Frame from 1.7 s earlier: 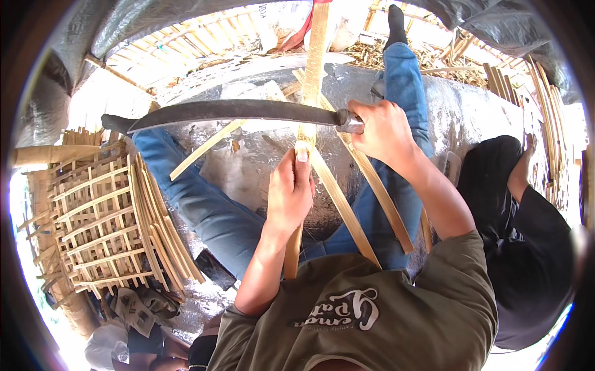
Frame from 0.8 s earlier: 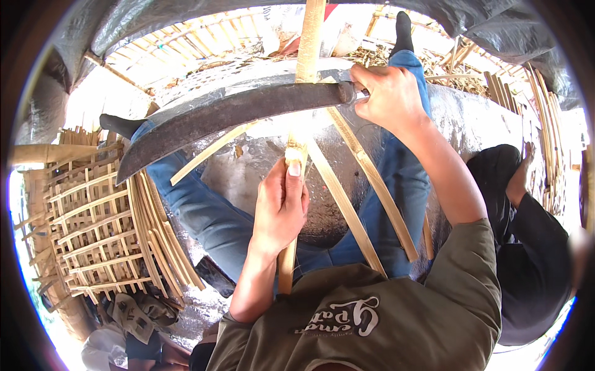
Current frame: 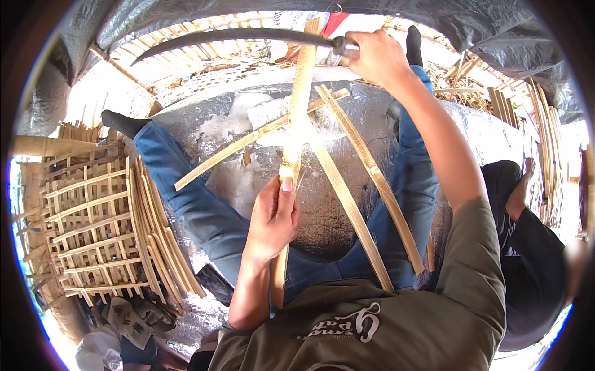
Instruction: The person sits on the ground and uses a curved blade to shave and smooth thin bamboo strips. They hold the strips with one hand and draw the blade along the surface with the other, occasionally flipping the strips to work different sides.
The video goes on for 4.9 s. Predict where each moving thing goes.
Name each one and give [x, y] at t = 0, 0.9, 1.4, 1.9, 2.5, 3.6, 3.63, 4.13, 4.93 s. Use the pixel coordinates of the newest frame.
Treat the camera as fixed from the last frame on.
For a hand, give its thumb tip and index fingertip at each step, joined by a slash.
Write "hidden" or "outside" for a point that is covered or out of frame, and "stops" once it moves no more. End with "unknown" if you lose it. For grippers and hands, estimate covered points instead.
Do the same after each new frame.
curved machete: [256, 33] [274, 75] [254, 91] [344, 6] [239, 75] [346, 4] [344, 7] [336, 22] [372, 24]
flat bamboo strip: [289, 167] [286, 156] [294, 165] [281, 172] [296, 162] [280, 163] [281, 162] [253, 109] [270, 149]
left hand: [287, 178]/[300, 194] [285, 162]/[293, 175] [293, 180]/[297, 191] [280, 186]/[284, 197] [289, 172]/[299, 190] [278, 176]/[288, 184] [279, 174]/[288, 181] [258, 122]/[251, 116] [272, 159]/[269, 164]
right hand: [358, 58]/[347, 40] [353, 105]/[343, 94] [351, 104]/[348, 90] [379, 43]/[383, 34] [349, 105]/[340, 86] [370, 42]/[377, 34] [369, 44]/[375, 35] [360, 52]/[364, 42] [386, 70]/[396, 71]

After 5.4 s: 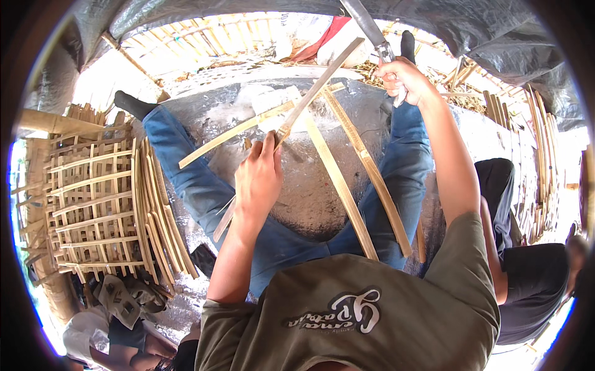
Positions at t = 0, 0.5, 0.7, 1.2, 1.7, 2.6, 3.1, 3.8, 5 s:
curved machete: [369, 28] [361, 33] [359, 39] [261, 118] [268, 134] [270, 103] [296, 59] [311, 56] [348, 24]
flat bamboo strip: [282, 133] [274, 139] [270, 143] [294, 147] [299, 152] [289, 136] [295, 137] [279, 130] [261, 130]
left hand: [277, 150]/[271, 134] [271, 151]/[267, 142] [272, 149]/[272, 160] [292, 157]/[297, 159] [296, 162]/[298, 168] [288, 144]/[292, 157] [292, 144]/[295, 157] [281, 138]/[279, 148] [262, 142]/[270, 152]
right hand: [376, 72]/[387, 73] [373, 82]/[382, 82] [369, 91]/[379, 95] [338, 141]/[337, 129] [341, 144]/[338, 133] [345, 103]/[342, 92] [362, 63]/[360, 55] [343, 73]/[343, 62] [374, 58]/[380, 54]

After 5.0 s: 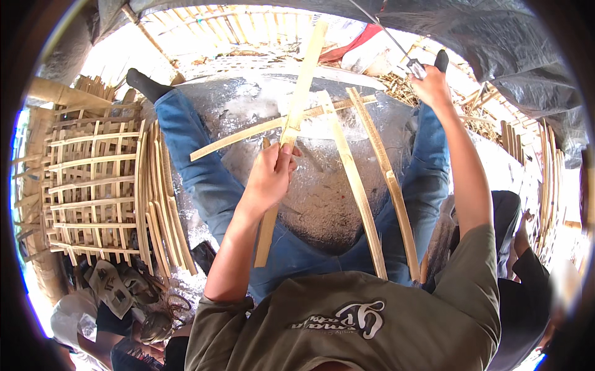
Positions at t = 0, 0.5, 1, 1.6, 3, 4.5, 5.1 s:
curved machete: [389, 34] [280, 123] [317, 75] [286, 105] [299, 104] [382, 116] [410, 131]
flat bamboo strip: [289, 134] [307, 141] [316, 149] [314, 139] [340, 131] [324, 110] [316, 110]
left hand: [289, 147]/[295, 159] [308, 148]/[315, 164] [316, 157]/[322, 173] [314, 145]/[319, 160] [341, 135]/[348, 151] [324, 113]/[340, 104] [326, 123]/[331, 101]
right hand: [410, 75]/[415, 71] [364, 137]/[358, 119] [384, 100]/[381, 89] [362, 115]/[359, 106] [386, 124]/[383, 107] [402, 194]/[396, 180] [398, 215]/[388, 203]

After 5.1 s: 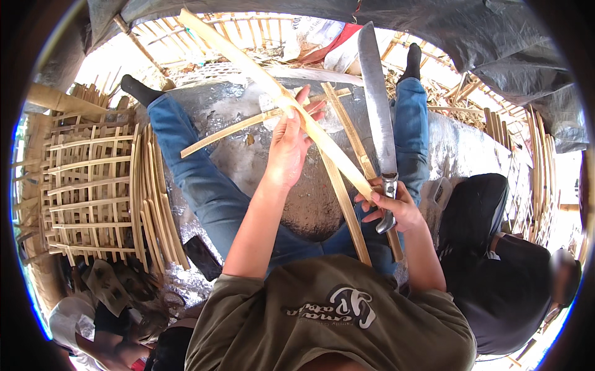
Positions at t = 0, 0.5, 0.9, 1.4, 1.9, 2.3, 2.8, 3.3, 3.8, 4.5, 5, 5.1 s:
curved machete: [379, 116] [374, 115] [416, 67] [364, 108] [299, 89] [292, 98] [330, 64] [290, 84] [333, 45] [303, 48] [253, 97] [253, 98]
flat bamboo strip: [288, 102] [275, 150] [271, 135] [311, 106] [320, 111] [321, 113] [322, 136] [313, 121] [311, 141] [277, 115] stops
left hand: [295, 110]/[303, 93] [230, 147]/[238, 111] [238, 163]/[227, 156] [293, 131]/[294, 137] [307, 139]/[304, 145] [305, 148]/[306, 153] [305, 164]/[307, 169] [299, 157]/[300, 161] [295, 173]/[297, 176] [271, 148]/[270, 151] [272, 152]/[270, 155] [273, 153]/[271, 155]
right hand: [373, 195]/[364, 186] [384, 196]/[378, 187] [417, 139]/[417, 123] [365, 123]/[372, 119] [356, 122]/[360, 111] [370, 117]/[371, 109] [394, 92]/[393, 86] [370, 97]/[369, 90] [393, 72]/[395, 66] [335, 62]/[338, 55] [320, 106]/[319, 91] [321, 107]/[318, 93]

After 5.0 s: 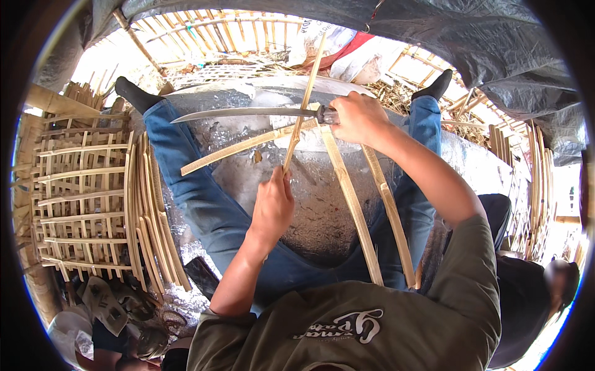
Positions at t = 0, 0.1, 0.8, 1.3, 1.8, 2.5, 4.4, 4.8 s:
curved machete: [265, 111] [265, 112] [312, 72] [325, 47] [342, 37] [303, 54] [367, 44] [375, 116]
flat bamboo strip: [295, 139] [296, 140] [314, 163] [255, 142] [285, 157] [293, 177] [274, 181] [296, 176]
left hand: [287, 176]/[285, 179] [289, 178]/[287, 179] [300, 204]/[297, 206] [255, 188]/[261, 190] [281, 194]/[285, 197] [289, 213]/[295, 220] [271, 214]/[280, 214] [289, 206]/[295, 210]
right hand: [340, 126]/[338, 108] [342, 128]/[338, 110] [379, 87]/[381, 81] [373, 62]/[373, 55] [377, 65]/[380, 59] [371, 75]/[371, 65] [396, 91]/[406, 91] [377, 130]/[384, 131]

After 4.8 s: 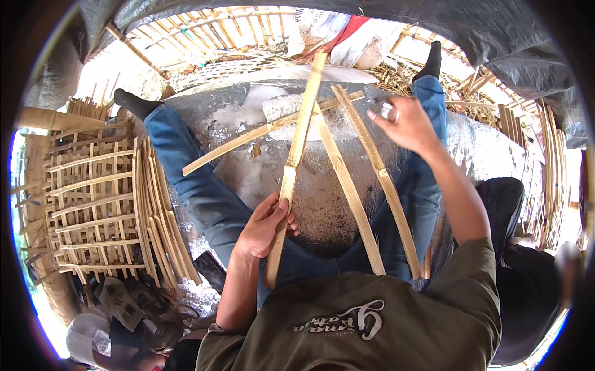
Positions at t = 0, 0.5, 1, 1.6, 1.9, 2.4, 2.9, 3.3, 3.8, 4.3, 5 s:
curved machete: [370, 100] [273, 129] [272, 146] [274, 150] [314, 82] [331, 34] [364, 36] [413, 35] [427, 40] [344, 54] [318, 63]
flat bamboo strip: [291, 167] [299, 155] [308, 162] [311, 163] [326, 171] [323, 176] [317, 178] [293, 168] [265, 176] [283, 206] [276, 191]
left hand: [284, 197]/[292, 201] [303, 190]/[293, 193] [311, 185]/[307, 202] [312, 189]/[310, 203] [321, 206]/[319, 220] [318, 213]/[317, 225] [313, 213]/[310, 223] [288, 210]/[284, 209] [257, 208]/[250, 203] [277, 238]/[271, 241] [267, 214]/[259, 217]
right hand: [372, 114]/[381, 115] [354, 155]/[355, 142] [359, 160]/[356, 148] [364, 151]/[363, 141] [387, 115]/[387, 107] [402, 82]/[404, 76] [389, 88]/[396, 90] [411, 79]/[417, 88] [420, 105]/[418, 99] [397, 105]/[406, 106] [381, 102]/[389, 92]

